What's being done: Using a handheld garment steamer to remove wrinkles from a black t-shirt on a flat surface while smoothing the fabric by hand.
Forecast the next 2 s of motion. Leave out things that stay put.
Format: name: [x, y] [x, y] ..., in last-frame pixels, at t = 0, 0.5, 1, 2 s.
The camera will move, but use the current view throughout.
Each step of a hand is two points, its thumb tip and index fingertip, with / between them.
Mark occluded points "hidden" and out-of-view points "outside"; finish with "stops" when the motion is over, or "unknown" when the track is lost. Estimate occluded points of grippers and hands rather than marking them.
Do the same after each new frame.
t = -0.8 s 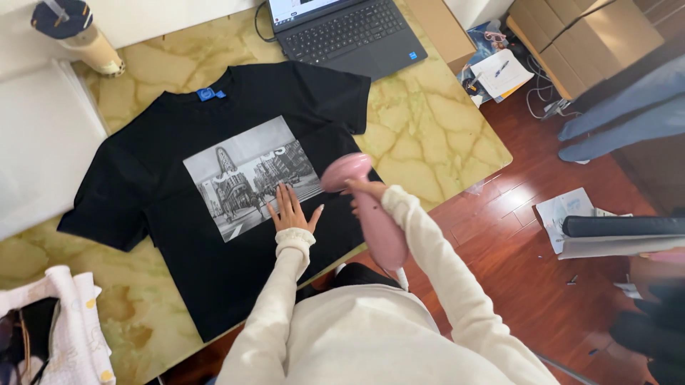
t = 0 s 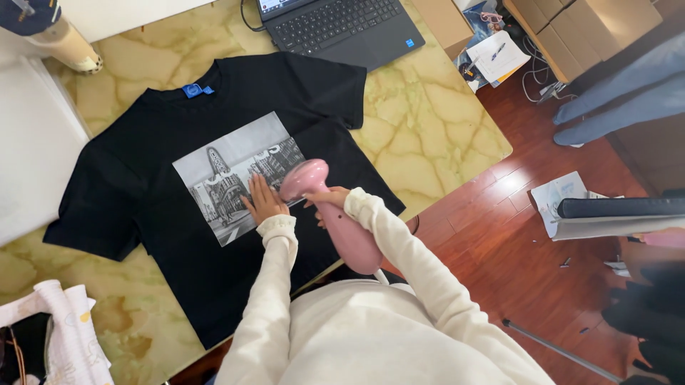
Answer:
pink handheld garment steamer: [336, 219] [382, 188] [345, 230] [319, 201]
left hand: [271, 189]/[261, 176] [279, 190]/[259, 178] [265, 197]/[249, 183] [263, 200]/[248, 184]
right hand: [306, 195]/[310, 201] [368, 150]/[367, 158] [316, 214]/[321, 214] [288, 176]/[298, 180]

